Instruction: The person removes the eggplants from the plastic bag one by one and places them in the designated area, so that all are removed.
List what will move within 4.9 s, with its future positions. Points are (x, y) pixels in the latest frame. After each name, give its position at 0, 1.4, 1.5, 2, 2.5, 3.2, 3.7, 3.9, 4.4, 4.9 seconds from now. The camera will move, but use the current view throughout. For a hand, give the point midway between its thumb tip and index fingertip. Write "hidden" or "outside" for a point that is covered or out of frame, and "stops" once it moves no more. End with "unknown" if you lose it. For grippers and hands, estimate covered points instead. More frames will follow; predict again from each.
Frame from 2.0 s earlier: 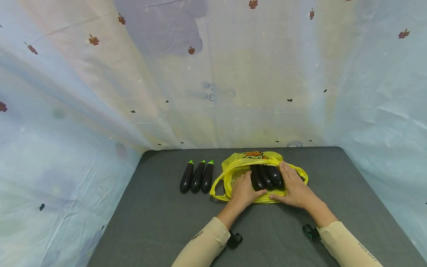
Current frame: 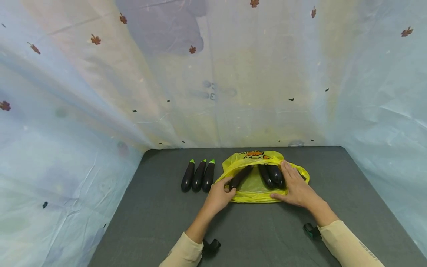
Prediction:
dark eggplant with purple stem: (240, 177) (223, 176) (220, 174) (200, 166) (186, 165) (177, 169) (179, 172) (179, 174) stops
left hand: (232, 184) (208, 183) (204, 182) (186, 176) (173, 174) (167, 177) (170, 181) (172, 182) (173, 184) (174, 186)

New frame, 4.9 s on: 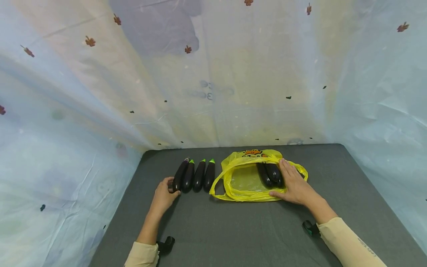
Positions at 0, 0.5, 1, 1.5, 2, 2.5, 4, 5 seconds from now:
left hand: (173, 186) (172, 185) (177, 181) (196, 178) (220, 177) (237, 179) (258, 178) (265, 176)

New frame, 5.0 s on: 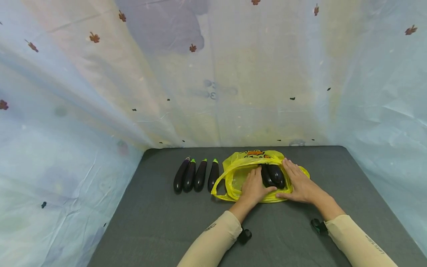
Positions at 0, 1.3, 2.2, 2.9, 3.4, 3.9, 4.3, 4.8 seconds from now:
dark eggplant with green stem: (266, 177) (254, 175) (246, 178) (240, 181) (233, 180) (221, 174) (208, 170) (190, 169)
left hand: (267, 177) (252, 176) (242, 183) (234, 187) (225, 187) (213, 182) (200, 180) (183, 178)

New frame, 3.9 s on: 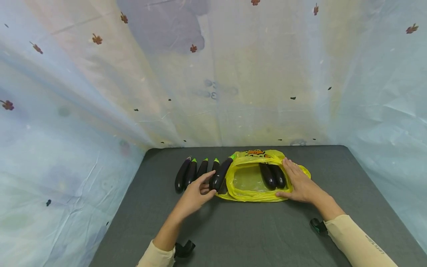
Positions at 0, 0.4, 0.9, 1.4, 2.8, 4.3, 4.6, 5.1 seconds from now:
dark eggplant with green stem: (222, 174) (209, 170) (191, 169) (178, 168) (173, 175) stops
left hand: (213, 182) (200, 179) (184, 177) (171, 176) (166, 181) (168, 176) (180, 174) (204, 175)

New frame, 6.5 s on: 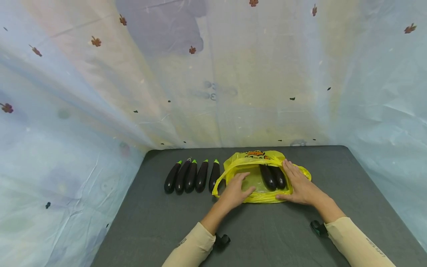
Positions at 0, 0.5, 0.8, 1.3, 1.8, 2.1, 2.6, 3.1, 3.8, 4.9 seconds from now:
dark eggplant with green stem: (268, 177) (268, 177) (268, 177) (268, 177) (268, 177) (269, 177) (265, 177) (257, 178) (251, 181) (228, 178)
left hand: (251, 181) (258, 178) (262, 178) (266, 179) (268, 178) (268, 178) (265, 179) (256, 181) (247, 187) (221, 186)

